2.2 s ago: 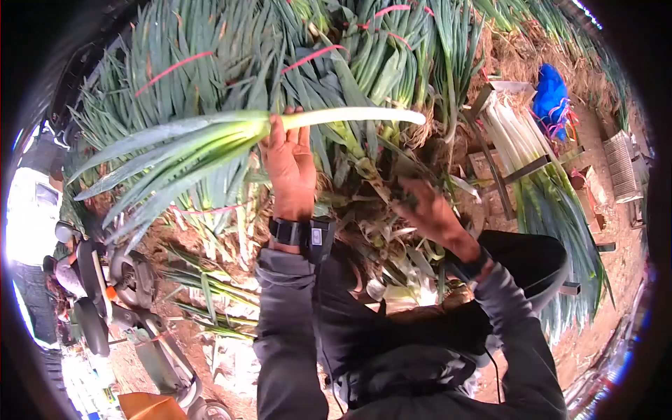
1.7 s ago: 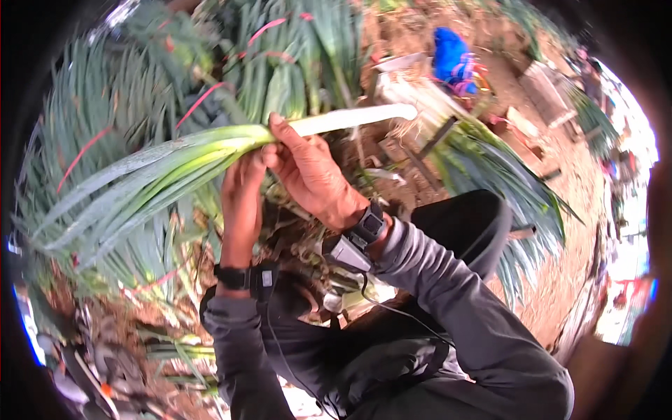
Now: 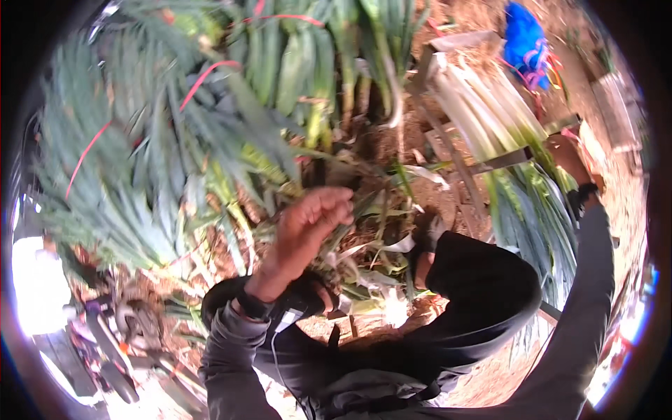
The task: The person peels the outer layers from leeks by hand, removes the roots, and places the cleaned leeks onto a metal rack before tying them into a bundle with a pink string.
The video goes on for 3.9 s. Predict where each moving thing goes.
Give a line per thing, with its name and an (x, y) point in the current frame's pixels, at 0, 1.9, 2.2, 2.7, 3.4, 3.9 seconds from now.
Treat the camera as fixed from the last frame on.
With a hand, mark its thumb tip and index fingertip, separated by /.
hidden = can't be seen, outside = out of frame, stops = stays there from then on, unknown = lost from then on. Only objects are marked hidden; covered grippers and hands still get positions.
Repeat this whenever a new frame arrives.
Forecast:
thick leafy leek: hidden (244, 185) (151, 197) (162, 202) (157, 207) (177, 205)
left hand: (339, 209)/(346, 194) (257, 210)/(262, 181) (152, 210)/(136, 187) (154, 211)/(143, 213) (144, 224)/(130, 219) (152, 220)/(137, 206)
right hand: (545, 147)/(547, 141) (300, 273)/(308, 237) (215, 251)/(228, 192) (294, 207)/(297, 188) (281, 212)/(297, 185) (364, 269)/(345, 252)

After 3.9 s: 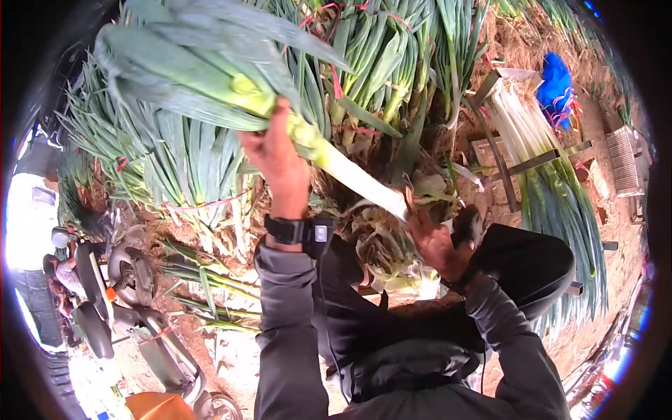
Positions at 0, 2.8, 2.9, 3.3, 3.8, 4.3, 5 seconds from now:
thick leafy leek: (281, 118) (256, 138) (259, 137) (265, 143) (253, 134) (272, 128) (284, 118)
left hand: (280, 105)/(252, 94) (208, 138)/(252, 90) (209, 137)/(254, 89) (210, 136)/(259, 95) (196, 126)/(236, 105) (227, 111)/(245, 87) (248, 106)/(265, 94)
right hand: (417, 235)/(407, 214) (375, 211)/(369, 186) (378, 211)/(371, 185) (395, 219)/(385, 201) (418, 235)/(419, 228) (334, 179)/(340, 160) (352, 176)/(343, 159)

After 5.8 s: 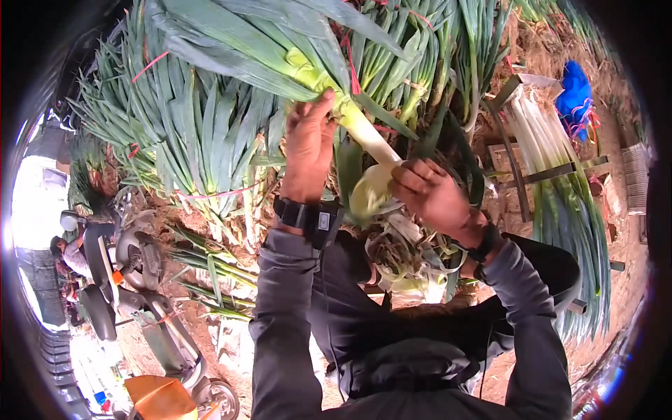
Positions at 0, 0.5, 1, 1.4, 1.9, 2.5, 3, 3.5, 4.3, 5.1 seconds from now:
thick leafy leek: (326, 89) (312, 90) (312, 94) (280, 114) (268, 121) (290, 117) (293, 115) (267, 102) (245, 137) (254, 111)
pale outer leek layer: (373, 189) (372, 195) (375, 233) (394, 253) (421, 282) (434, 285) (483, 294) (476, 217) hidden hidden
left hand: (325, 95)/(321, 88) (308, 89)/(302, 77) (310, 92)/(307, 82) (265, 103)/(277, 104) (251, 106)/(272, 114) (273, 106)/(291, 115) (277, 101)/(291, 111) (242, 100)/(234, 101) (210, 131)/(227, 137) (236, 100)/(238, 94)
right hand: (409, 197)/(392, 183) (378, 217)/(372, 212) (379, 240)/(385, 229) (374, 261)/(378, 245) (397, 301)/(403, 291) (426, 297)/(421, 290) (489, 299)/(488, 294) (460, 216)/(470, 196) (403, 201)/(391, 178) (406, 207)/(401, 189)

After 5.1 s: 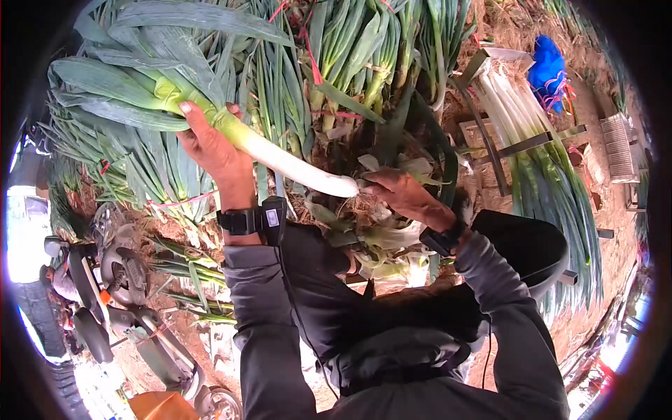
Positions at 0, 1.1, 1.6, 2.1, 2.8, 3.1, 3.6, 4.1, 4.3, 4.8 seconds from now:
thick leafy leek: (205, 112) (194, 142) (217, 134) (204, 145) (218, 114) (248, 100) (257, 89) (240, 90) (271, 95) (286, 89)
long green leek leaf: hidden hidden hidden hidden hidden hidden (332, 54) (381, 52) hidden hidden
left hand: (183, 105)/(188, 98) (175, 133)/(197, 123) (200, 120)/(219, 124) (197, 129)/(215, 136) (223, 98)/(224, 104) (249, 97)/(266, 95) (261, 93)/(271, 85) (255, 88)/(254, 85) (297, 91)/(271, 80) (320, 98)/(306, 70)
right hand: (373, 192)/(367, 173) (386, 190)/(369, 168) (366, 210)/(367, 215) (435, 261)/(433, 257) (420, 223)/(410, 210) (348, 146)/(350, 120) (306, 62)/(305, 80) (351, 120)/(356, 127) (298, 123)/(328, 85) (286, 80)/(315, 76)

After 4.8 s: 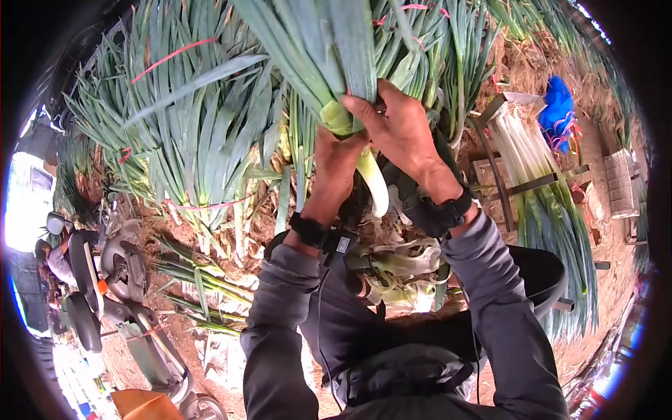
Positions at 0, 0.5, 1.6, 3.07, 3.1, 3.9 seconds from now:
thick leafy leek: (341, 115) (285, 133) (542, 72) (547, 188) (546, 189) (556, 197)
broad green leek leaf: (357, 52) (463, 134) hidden hidden hidden hidden
left hand: (371, 128)/(359, 101) (318, 121)/(294, 115) (374, 126)/(382, 126) (448, 240)/(452, 223) (446, 241)/(451, 224) (442, 250)/(447, 233)
right hand: (346, 107)/(369, 108) (439, 166)/(431, 169) (584, 90)/(574, 80) (545, 188)/(553, 188) (544, 187)/(553, 186) (565, 203)/(574, 217)

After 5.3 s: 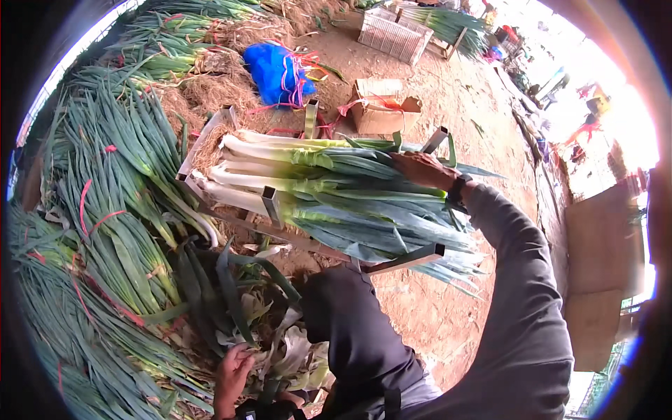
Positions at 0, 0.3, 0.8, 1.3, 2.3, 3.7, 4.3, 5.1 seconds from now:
leek with dirty skin: hidden hidden hidden hidden (171, 356) (154, 349) (126, 362) (124, 405)
left hand: (251, 359)/(247, 347) (260, 358)/(256, 347) (267, 365)/(256, 350) (266, 371)/(253, 352) outside (147, 358)/(146, 331) (147, 372)/(140, 352) (130, 407)/(111, 390)
right hand: (395, 168)/(391, 156) (393, 135)/(390, 133) (392, 153)/(413, 151) (433, 152)/(436, 145) (205, 375)/(209, 365) (255, 367)/(266, 339) (165, 383)/(153, 362) (221, 352)/(227, 345)

